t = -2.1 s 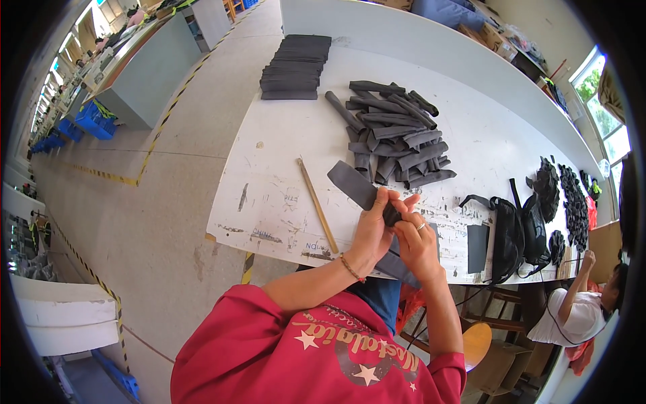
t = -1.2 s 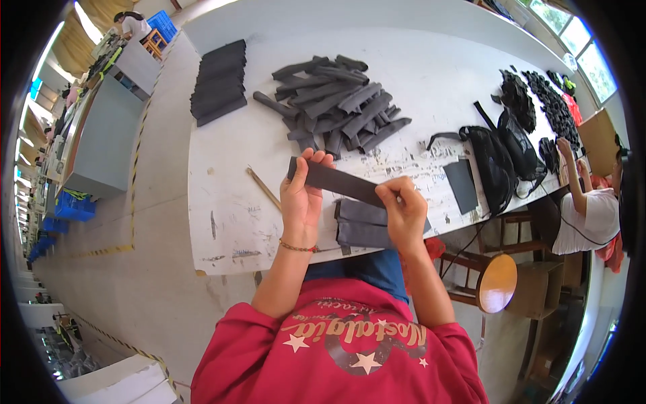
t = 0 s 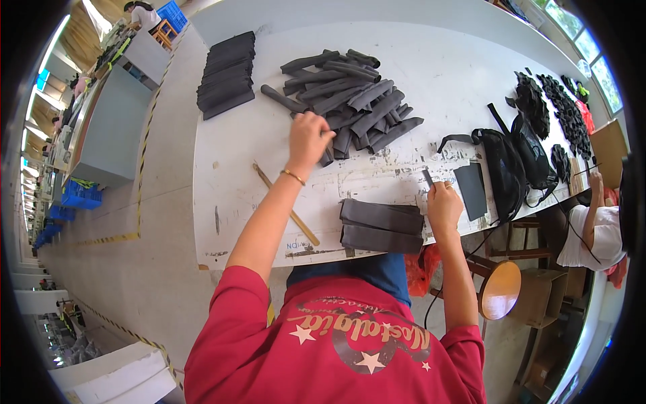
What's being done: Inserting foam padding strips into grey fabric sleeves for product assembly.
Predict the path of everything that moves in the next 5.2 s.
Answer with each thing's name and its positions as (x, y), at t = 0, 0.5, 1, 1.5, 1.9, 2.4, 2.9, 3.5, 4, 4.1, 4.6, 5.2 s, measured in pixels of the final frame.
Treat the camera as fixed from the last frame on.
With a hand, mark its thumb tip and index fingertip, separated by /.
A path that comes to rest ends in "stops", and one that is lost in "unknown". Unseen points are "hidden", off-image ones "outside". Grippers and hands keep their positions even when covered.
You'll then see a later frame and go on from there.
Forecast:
grey fabric sleeve: (341, 118) (345, 122) (323, 153) (341, 162) (338, 161) (345, 167) (307, 159) (319, 168) (316, 169) (317, 170) (312, 170) (343, 190)
black foam strip: (430, 184) (446, 199) (403, 246) (418, 254) (410, 277) (400, 285) (301, 268) (263, 267) hidden hidden hidden hidden
left hand: (332, 132)/(324, 126) (337, 132)/(335, 131) (323, 156)/(326, 152) (342, 168)/(347, 158) (340, 166)/(347, 154) (345, 173)/(350, 158) (350, 163)/(365, 166) (353, 171)/(370, 171) (330, 160)/(352, 154) (334, 164)/(356, 158) (324, 159)/(346, 149) (308, 172)/(319, 165)
right hand: (433, 188)/(437, 191) (444, 199)/(451, 194) (387, 210)/(398, 186) (387, 201)/(389, 190) (393, 206)/(393, 194) (392, 201)/(393, 188) (369, 209)/(374, 194) (369, 211)/(374, 198) (376, 198)/(379, 195) (374, 201)/(378, 198) (360, 191)/(370, 191) (386, 200)/(391, 200)

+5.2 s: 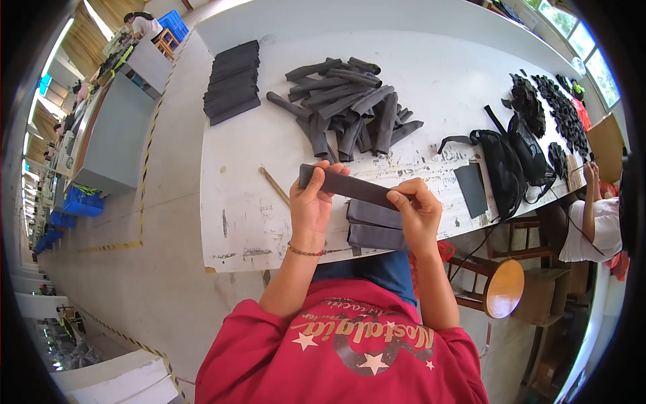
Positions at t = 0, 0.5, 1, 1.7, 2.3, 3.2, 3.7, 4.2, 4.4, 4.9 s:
grey fabric sleeve: (350, 187) (387, 236) (380, 235) stops
grey fabric sleeve: hidden hidden (310, 129) (315, 154) (317, 156) (331, 168) (330, 170) (311, 170) (315, 170) (317, 175)
black foam strip: (470, 189) (470, 189) (472, 182) (465, 186) (382, 203) (386, 200) (386, 196) (350, 198) (353, 194) hidden
left hand: (317, 169)/(327, 162) (360, 223)/(354, 217) (315, 130)/(305, 131) (316, 156)/(326, 155) (328, 157)/(332, 154) (333, 157)/(341, 162) (348, 167)/(344, 160) (340, 163)/(356, 168) stops
right hand: (391, 194)/(396, 194) (421, 232)/(426, 227) (464, 189)/(473, 185) (466, 179)/(476, 166) (382, 214)/(382, 186) (376, 201)/(372, 184) (372, 198)/(371, 175) (352, 200)/(358, 185) (361, 207)/(364, 194) (368, 201)/(370, 195)

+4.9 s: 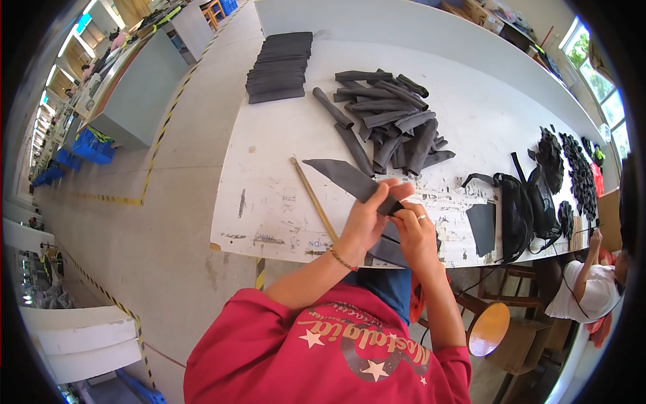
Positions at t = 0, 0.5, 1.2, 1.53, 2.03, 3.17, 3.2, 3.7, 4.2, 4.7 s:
grey fabric sleeve: (353, 182) (354, 188) (354, 183) (351, 178) (378, 208) (400, 232) stops
grey fabric sleeve: (354, 148) (354, 148) (354, 148) (354, 148) (354, 148) (330, 158) (333, 160) (368, 169) (369, 170) (378, 175)
black foam strip: hidden hidden hidden (482, 226) (482, 226) (476, 226) (479, 228) (436, 229) (441, 223) (452, 217)
left hand: (379, 181)/(395, 183) (373, 185)/(391, 183) (370, 176)/(390, 173) (353, 168)/(374, 161) (347, 182)/(355, 179) (337, 160)/(334, 160) (338, 162)/(335, 162) (372, 173)/(378, 173) (381, 172)/(387, 170) (391, 181)/(397, 171)
right hand: (394, 219)/(399, 213) (396, 226)/(402, 223) (384, 215)/(395, 209) (410, 201)/(405, 200) (415, 220)/(419, 222) (476, 232)/(476, 227) (480, 233)/(480, 226) (423, 239)/(436, 228) (419, 225)/(426, 205) (424, 214)/(429, 197)

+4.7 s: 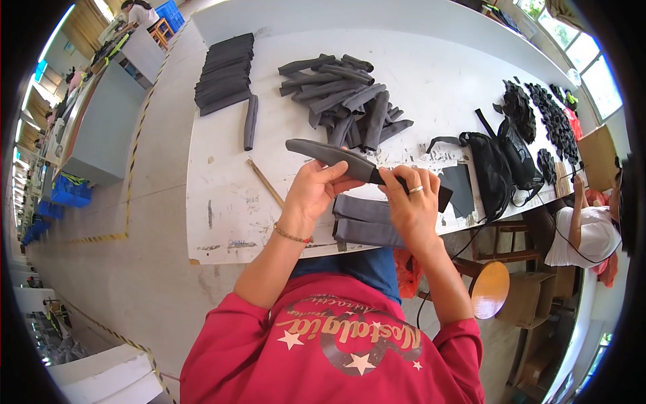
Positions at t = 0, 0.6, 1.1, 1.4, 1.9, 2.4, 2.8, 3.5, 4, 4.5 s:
grey fabric sleeve: (333, 159) (310, 157) (306, 162) (306, 162) (306, 161) (309, 167) (300, 164) (364, 199) (370, 233) (370, 233)
grey fabric sleeve: (250, 122) (250, 122) (250, 122) (250, 122) (250, 122) (250, 122) (250, 122) (250, 122) (250, 122) (273, 116)
black foam strip: (410, 186) (358, 191) (359, 188) hidden hidden hidden hidden hidden hidden hidden
left hand: (344, 162)/(349, 150) (348, 158)/(354, 158) (345, 160)/(358, 166) (346, 160)/(354, 160) (322, 151)/(342, 142) (330, 159)/(348, 148) (310, 150)/(328, 136) (293, 165)/(301, 164) (230, 118)/(226, 123) (255, 129)/(259, 131)
right hand: (384, 188)/(384, 169) (355, 195)/(362, 180) (361, 206)/(365, 195) (366, 206)/(370, 194) (365, 202)/(370, 197) (368, 198)/(373, 194) (400, 180)/(397, 181) (408, 198)/(408, 202) (445, 198)/(449, 198) (447, 202)/(449, 193)

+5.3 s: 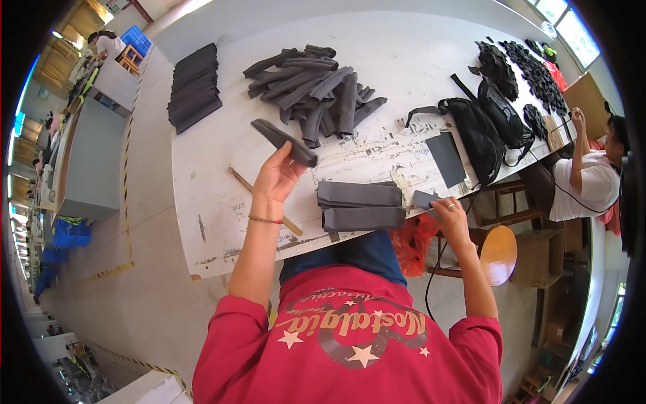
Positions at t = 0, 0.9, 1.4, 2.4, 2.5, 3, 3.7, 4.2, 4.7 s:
grey fabric sleeve: (285, 142) (308, 141) (299, 138) (270, 151) (277, 156) (277, 162) (276, 161) (299, 166) (297, 170)
black foam strip: (429, 202) (373, 179) (370, 174) (315, 183) hidden hidden hidden hidden hidden
left hand: (284, 143)/(292, 140) (322, 145)/(323, 138) (336, 151)/(319, 131) (323, 150)/(337, 158) (322, 151)/(335, 160) (302, 154)/(323, 146) (299, 152)/(319, 147) (283, 151)/(306, 139) (291, 150)/(307, 146)
right hand: (441, 214)/(434, 202) (364, 186)/(360, 169) (360, 174)/(358, 151) (335, 189)/(336, 173) (340, 188)/(342, 175) (344, 188)/(347, 183) (327, 181)/(337, 173) (351, 169)/(351, 172) (347, 166)/(349, 172)

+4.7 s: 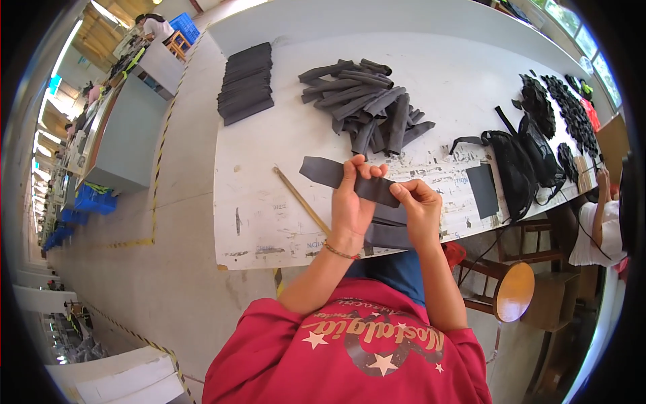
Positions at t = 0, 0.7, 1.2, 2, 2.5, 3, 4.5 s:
grey fabric sleeve: (351, 181) (342, 174) (356, 182) (398, 213) (401, 213) (395, 214) (395, 214)
black foam strip: hidden hidden hidden (482, 190) (482, 190) (482, 190) (427, 191)
left hand: (346, 160)/(362, 159) (332, 157)/(348, 153) (352, 162)/(369, 157) (364, 181)/(367, 194) (374, 192)/(366, 199) (383, 146)/(376, 150) (371, 154)/(376, 149)
right hand: (396, 185)/(396, 191) (380, 191)/(379, 196) (400, 190)/(396, 196) (437, 212)/(437, 214) (436, 210)/(438, 215) (459, 203)/(463, 202) (412, 195)/(415, 178)

